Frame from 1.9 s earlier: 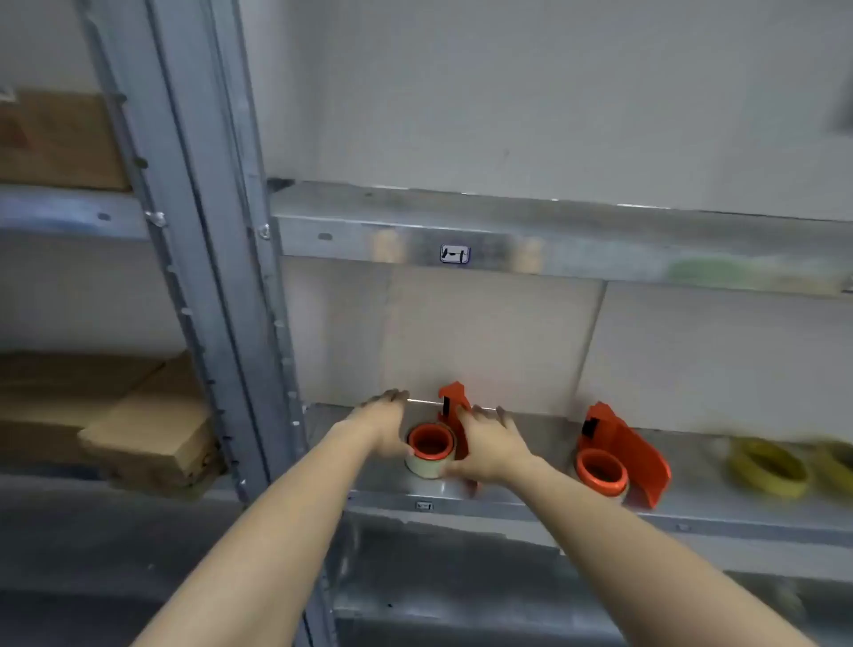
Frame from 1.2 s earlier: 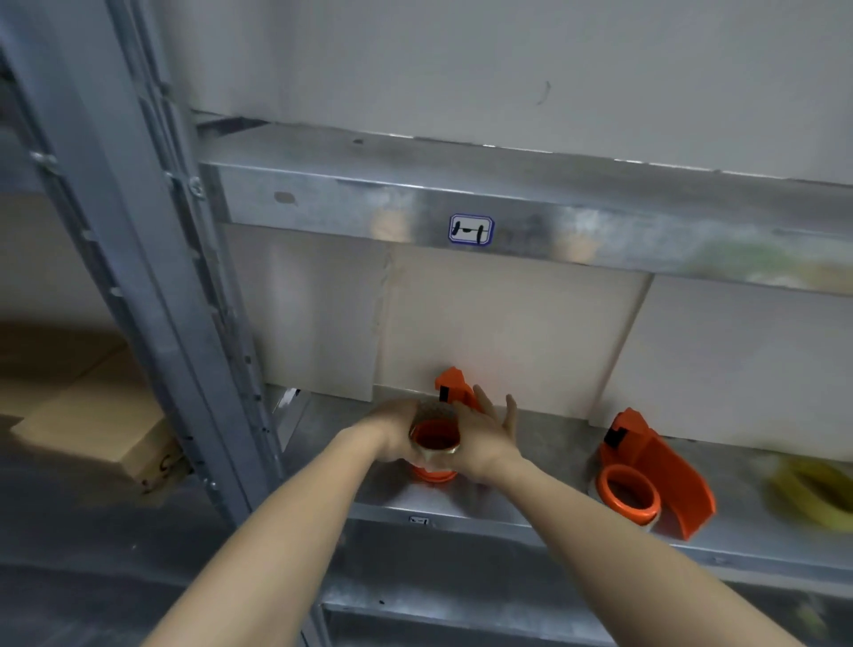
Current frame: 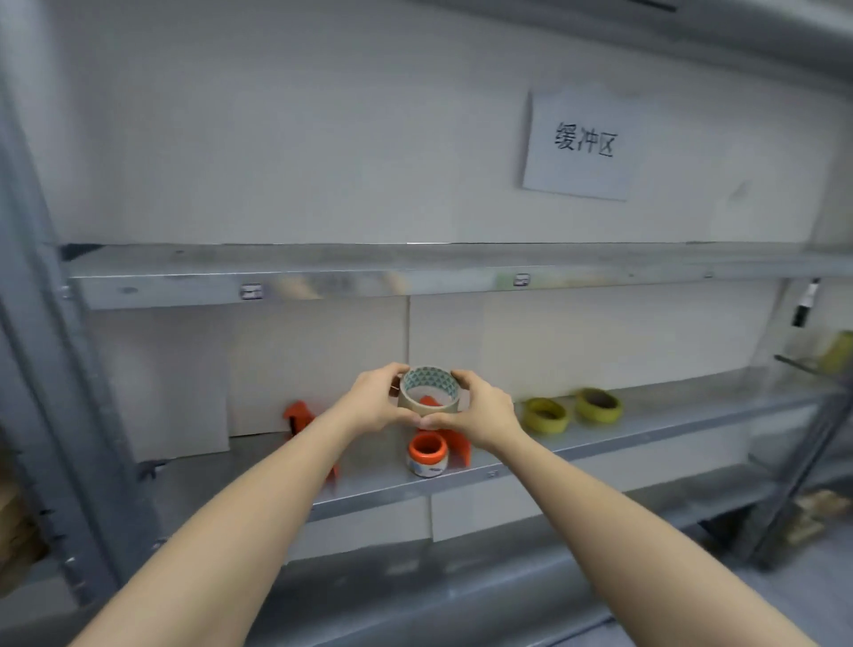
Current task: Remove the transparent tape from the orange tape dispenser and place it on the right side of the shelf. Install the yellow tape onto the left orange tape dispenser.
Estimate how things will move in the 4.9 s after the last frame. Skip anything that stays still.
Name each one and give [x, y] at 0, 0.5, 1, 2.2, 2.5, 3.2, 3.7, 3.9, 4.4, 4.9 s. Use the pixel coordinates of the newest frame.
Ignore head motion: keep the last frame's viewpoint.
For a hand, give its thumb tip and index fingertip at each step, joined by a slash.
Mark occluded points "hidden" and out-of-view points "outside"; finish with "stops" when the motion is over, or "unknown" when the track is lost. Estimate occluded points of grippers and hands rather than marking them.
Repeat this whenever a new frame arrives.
pale transparent tape roll with green-patterned core: [429, 392] [599, 378] [670, 357] [672, 399] stops
yellow tape roll: [544, 416] [544, 416] [544, 416] [544, 416] [544, 416] [544, 416] [545, 416] [545, 417] [545, 400] [585, 408]
left hand: [423, 424]/[412, 373] [603, 401]/[582, 369] [671, 374]/[651, 350] [700, 407]/[669, 393] [669, 382]/[644, 360] [526, 387]/[507, 376] [531, 410]/[526, 402] [539, 418]/[530, 405] [533, 399]/[512, 393] [574, 393]/[565, 388]
right hand: [416, 418]/[447, 371] [605, 395]/[612, 358] [674, 363]/[685, 340] [682, 399]/[674, 386] [676, 389]/[665, 364] [573, 400]/[558, 364] [558, 427]/[543, 387] [558, 428]/[545, 387] [557, 410]/[554, 364] [594, 377]/[584, 378]

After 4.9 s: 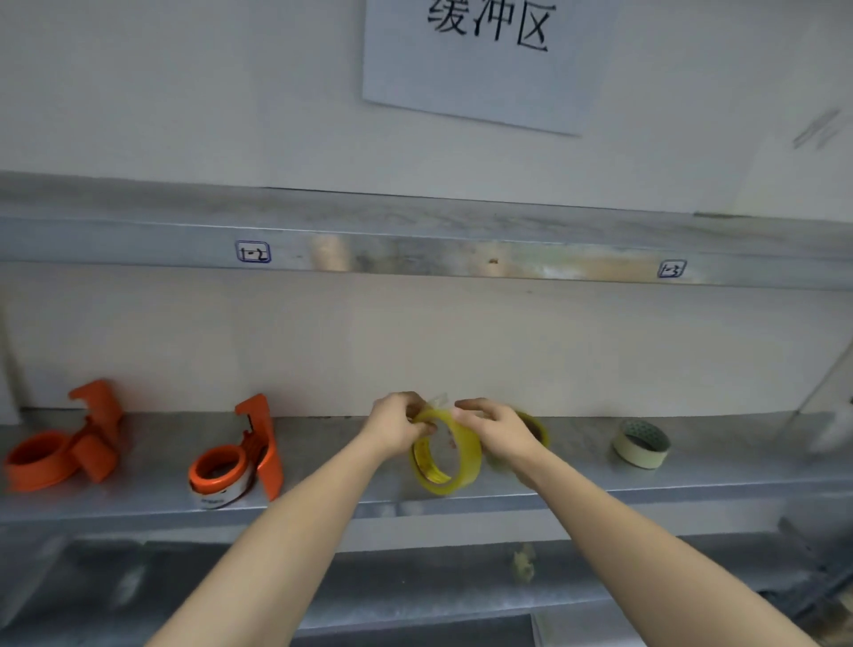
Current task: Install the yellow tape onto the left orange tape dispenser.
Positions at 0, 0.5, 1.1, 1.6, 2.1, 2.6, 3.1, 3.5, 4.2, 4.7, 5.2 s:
orange tape dispenser: [69, 443] [69, 443] [69, 443] [69, 443] [69, 443] [70, 455] [95, 452] [87, 441] [97, 452] [87, 460] [95, 463]
yellow tape roll: [445, 452] [434, 482] [247, 484] [140, 449] [80, 443] outside [8, 424] [37, 413] [51, 429] [48, 453] [49, 474]
left hand: [432, 429]/[427, 418] [428, 462]/[425, 427] [251, 517]/[269, 436] [146, 447]/[161, 402] [76, 448]/[89, 389] outside/[21, 404] outside/[48, 445] outside/[33, 437] [9, 455]/[62, 398] [36, 456]/[49, 416] [10, 507]/[51, 426]
right hand: [449, 413]/[453, 409] [425, 464]/[414, 432] [240, 440]/[246, 440] [136, 388]/[133, 404] [73, 396]/[78, 396] outside [10, 379]/outside [25, 368]/[33, 374] [55, 381]/[52, 389] [59, 404]/[62, 408] [69, 407]/[78, 415]

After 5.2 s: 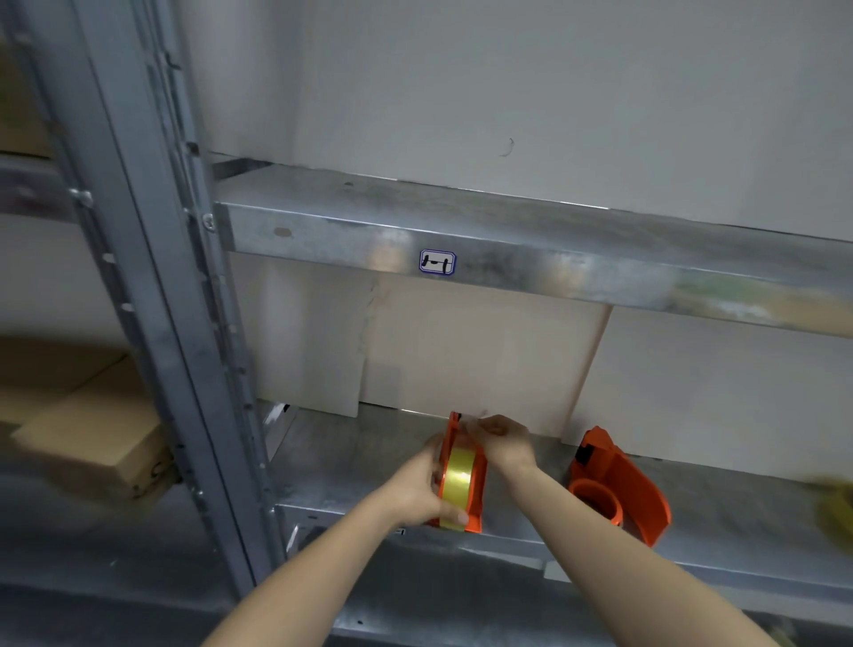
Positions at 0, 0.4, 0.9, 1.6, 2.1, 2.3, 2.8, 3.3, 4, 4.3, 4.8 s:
orange tape dispenser: [461, 475] [465, 475] [462, 460] [454, 454] [450, 452] [451, 453] [451, 452] [451, 452] [454, 458] [453, 457] [439, 452]
yellow tape roll: [457, 487] [455, 488] [445, 484] [440, 490] [440, 490] [439, 491] [439, 490] [435, 490] [433, 490] [427, 489] [413, 483]
left hand: [462, 523]/[450, 438] [468, 536]/[461, 434] [452, 527]/[464, 449] [462, 473]/[458, 434] [462, 476]/[455, 428] [462, 479]/[453, 429] [459, 489]/[442, 409] [453, 495]/[439, 416] [443, 502]/[425, 412] [442, 499]/[420, 414] [414, 487]/[388, 425]
right hand: [466, 422]/[467, 430] [479, 418]/[482, 425] [479, 407]/[483, 415] [475, 396]/[476, 402] [465, 386]/[466, 392] [463, 384]/[465, 389] [460, 385]/[463, 390] [451, 392]/[460, 398] [464, 406]/[478, 398] [469, 376]/[463, 394] [446, 449]/[446, 395]

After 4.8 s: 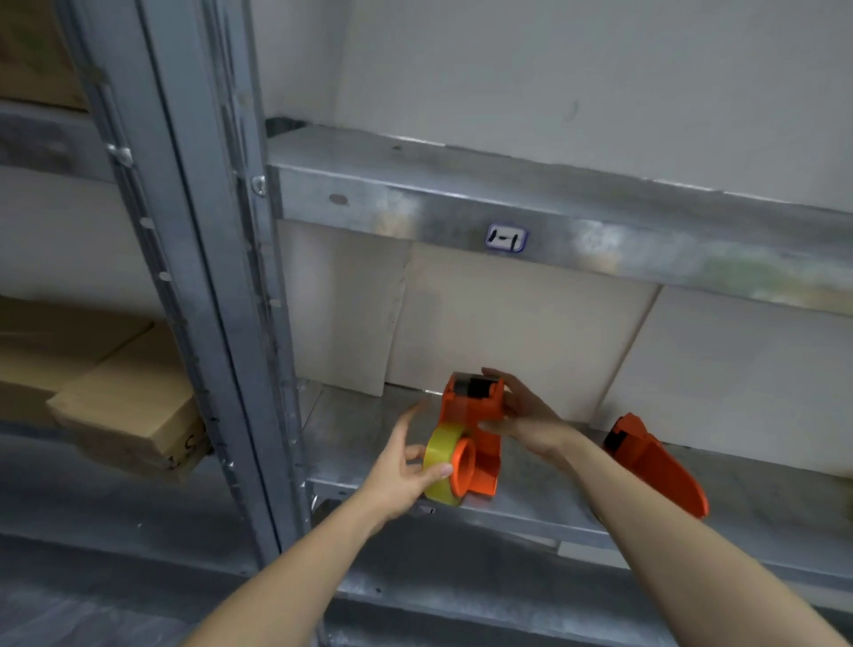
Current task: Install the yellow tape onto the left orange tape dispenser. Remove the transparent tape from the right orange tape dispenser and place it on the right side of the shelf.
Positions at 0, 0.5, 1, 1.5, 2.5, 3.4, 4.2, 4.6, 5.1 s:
orange tape dispenser: [472, 434] [479, 438] [465, 431] [444, 427] [398, 417] stops
transparent tape roll with white printed core: [609, 504] [609, 504] [609, 504] [609, 504] [676, 518] [810, 469] outside outside outside
yellow tape roll: [446, 464] [450, 456] [439, 446] [422, 444] stops
yellow tape roll: outside outside outside outside outside outside outside outside [842, 511]
left hand: [448, 468]/[421, 405] [462, 481]/[449, 425] [432, 483]/[421, 413] [430, 467]/[412, 416] [631, 536]/[607, 445] [740, 498]/[714, 427] outside outside/[852, 473] outside
right hand: [481, 431]/[481, 376] [492, 408]/[512, 375] [470, 436]/[498, 393] [447, 426]/[450, 410] [629, 539]/[653, 486] [747, 491]/[767, 443] outside outside outside

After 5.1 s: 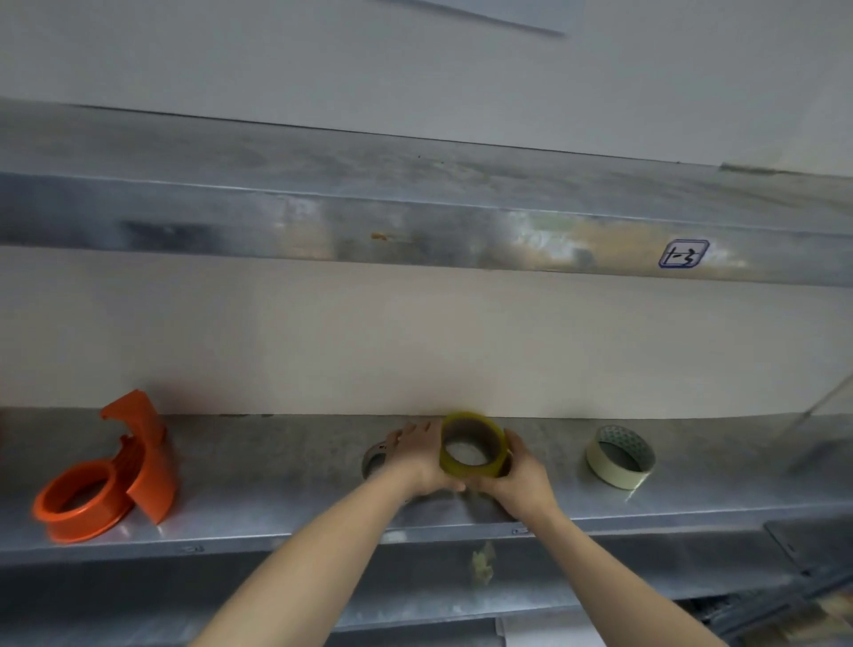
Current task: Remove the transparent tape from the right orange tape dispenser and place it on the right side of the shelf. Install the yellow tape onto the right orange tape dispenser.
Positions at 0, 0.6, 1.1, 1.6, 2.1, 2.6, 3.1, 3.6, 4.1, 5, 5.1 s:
yellow tape roll: [473, 447] [394, 392] [214, 423] [174, 437] [172, 437] [186, 441] [188, 445] [176, 446] [163, 464] [153, 473] [152, 467]
left hand: [481, 493]/[462, 434] [413, 385]/[368, 360] [156, 437]/[175, 385] [67, 468]/[108, 389] [76, 469]/[103, 384] [83, 479]/[120, 387] [87, 486]/[126, 405] [87, 494]/[109, 406] [51, 536]/[106, 410] [75, 533]/[89, 462] [69, 525]/[87, 456]
right hand: [459, 480]/[488, 434] [377, 426]/[406, 364] [177, 407]/[153, 397] [94, 390]/[98, 380] [102, 387]/[104, 359] [125, 376]/[138, 352] [144, 379]/[124, 368] [72, 406]/[121, 364] [49, 461]/[104, 390] [33, 475]/[96, 402] [34, 468]/[88, 399]

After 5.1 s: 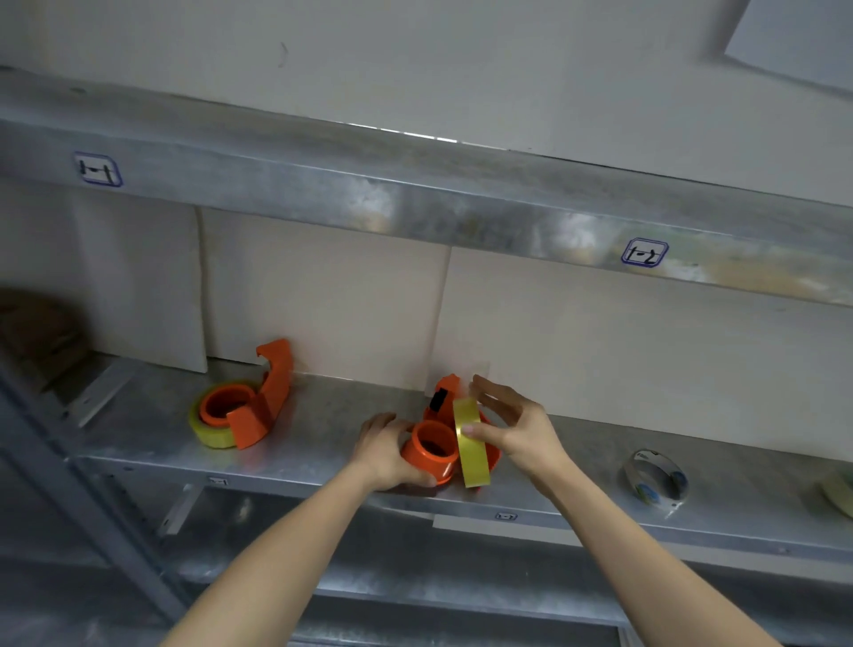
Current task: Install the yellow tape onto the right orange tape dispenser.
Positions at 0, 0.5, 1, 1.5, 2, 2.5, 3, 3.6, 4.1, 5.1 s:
orange tape dispenser: [445, 439] [451, 438] [457, 443] [465, 449] [473, 451] [472, 453] [474, 451] [469, 447] [467, 445] [462, 446]
yellow tape roll: [471, 443] [449, 430] [445, 428] [451, 444] [461, 458] [458, 462] [459, 470] [460, 476] stops
left hand: [440, 480]/[419, 426] [441, 472]/[431, 412] [465, 434]/[428, 386] [475, 452]/[445, 397] [476, 442]/[451, 388] [476, 459]/[458, 401] [470, 482]/[469, 406] [470, 514]/[475, 417] [471, 521]/[473, 412] [467, 521]/[464, 408]
right hand: [462, 432]/[473, 382] [442, 411]/[449, 371] [450, 404]/[444, 365] [459, 410]/[451, 370] [495, 405]/[490, 379] [495, 407]/[493, 386] [492, 402]/[488, 387] [485, 403]/[477, 377] [468, 396]/[471, 370] [454, 392]/[453, 355]

